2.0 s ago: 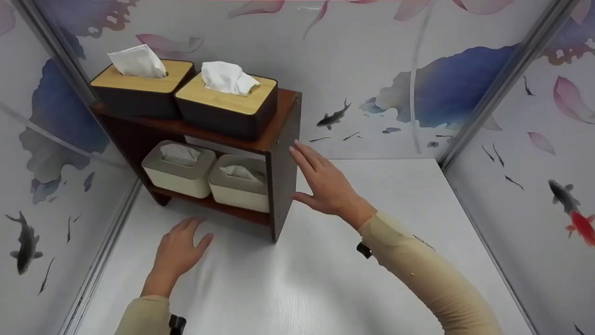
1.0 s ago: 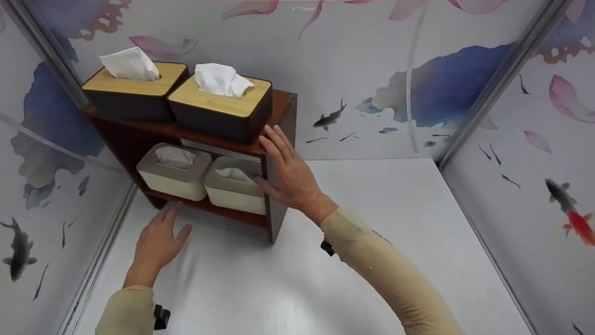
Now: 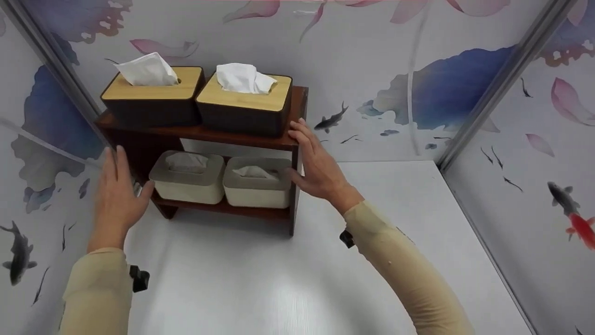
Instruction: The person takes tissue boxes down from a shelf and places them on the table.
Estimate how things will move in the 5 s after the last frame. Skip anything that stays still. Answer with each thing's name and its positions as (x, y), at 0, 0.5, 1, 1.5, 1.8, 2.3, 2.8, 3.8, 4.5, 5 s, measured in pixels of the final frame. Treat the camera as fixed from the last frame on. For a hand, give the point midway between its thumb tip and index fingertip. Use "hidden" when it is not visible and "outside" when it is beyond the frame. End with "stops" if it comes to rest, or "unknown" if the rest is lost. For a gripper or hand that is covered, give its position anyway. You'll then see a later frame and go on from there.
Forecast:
brown wooden shelf: (212, 158) (227, 154) (239, 151) (251, 149) stops
left hand: (141, 165) (136, 143) (153, 142) (169, 141) (171, 142) (174, 141) (174, 142) (180, 142) (180, 142) unknown
right hand: (293, 151) (312, 144) (327, 138) (339, 134) (339, 132) (343, 130) (340, 131) (319, 91) (295, 80) unknown

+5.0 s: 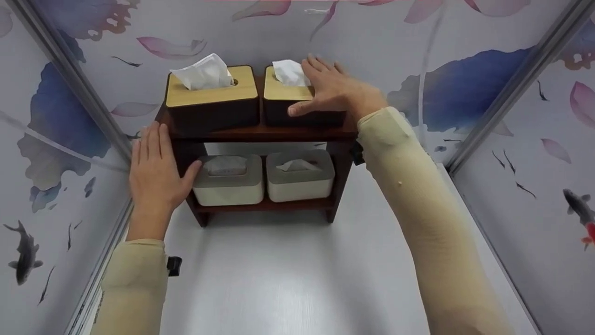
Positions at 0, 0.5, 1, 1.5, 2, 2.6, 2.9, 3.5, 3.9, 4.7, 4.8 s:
black tissue box with bamboo lid: (304, 93) (304, 93) (303, 93) (308, 98) (329, 106) (372, 123) (395, 136) (428, 159) (424, 192) (422, 235) (422, 237)

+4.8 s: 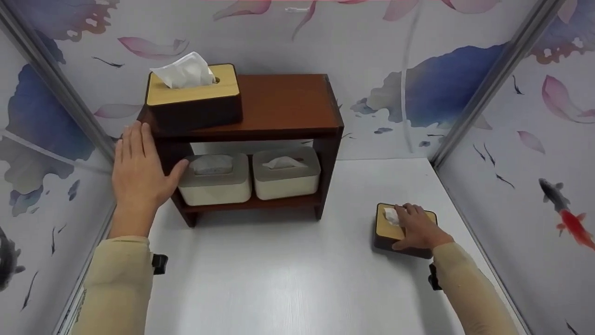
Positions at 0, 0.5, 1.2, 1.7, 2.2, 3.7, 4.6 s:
black tissue box with bamboo lid: (406, 229) (408, 232) (416, 224) stops
right hand: (397, 226) (403, 230) (419, 227) (421, 218) (408, 221) (376, 159) (330, 118)

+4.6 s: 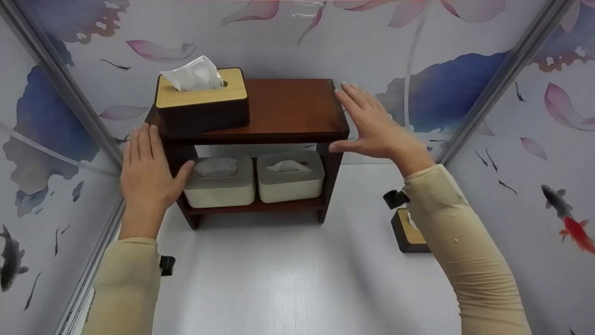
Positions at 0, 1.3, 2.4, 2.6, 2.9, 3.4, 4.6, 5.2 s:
black tissue box with bamboo lid: (203, 98) (203, 98) (203, 98) (203, 98) (202, 100) (205, 103) (227, 116) (239, 140)
right hand: (336, 122) (237, 102) (212, 93) (207, 90) (204, 97) (209, 100) (229, 115) (246, 139)

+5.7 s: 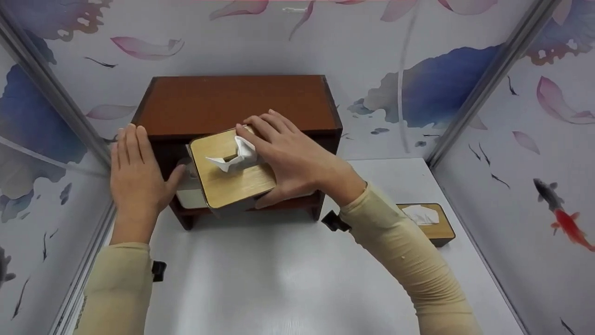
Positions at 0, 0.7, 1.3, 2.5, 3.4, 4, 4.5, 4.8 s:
black tissue box with bamboo lid: (240, 168) (266, 206) (288, 230) (341, 237) (363, 227) stops
right hand: (251, 167) (273, 205) (292, 229) (341, 239) (362, 227) stops

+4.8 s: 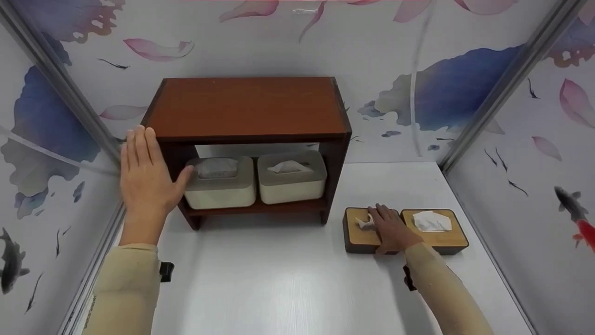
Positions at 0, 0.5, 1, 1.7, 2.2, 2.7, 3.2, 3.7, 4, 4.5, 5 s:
right hand: (375, 231) (373, 229) (361, 224) (329, 236) (308, 231) (293, 213) (281, 197) (274, 183) (272, 178) stops

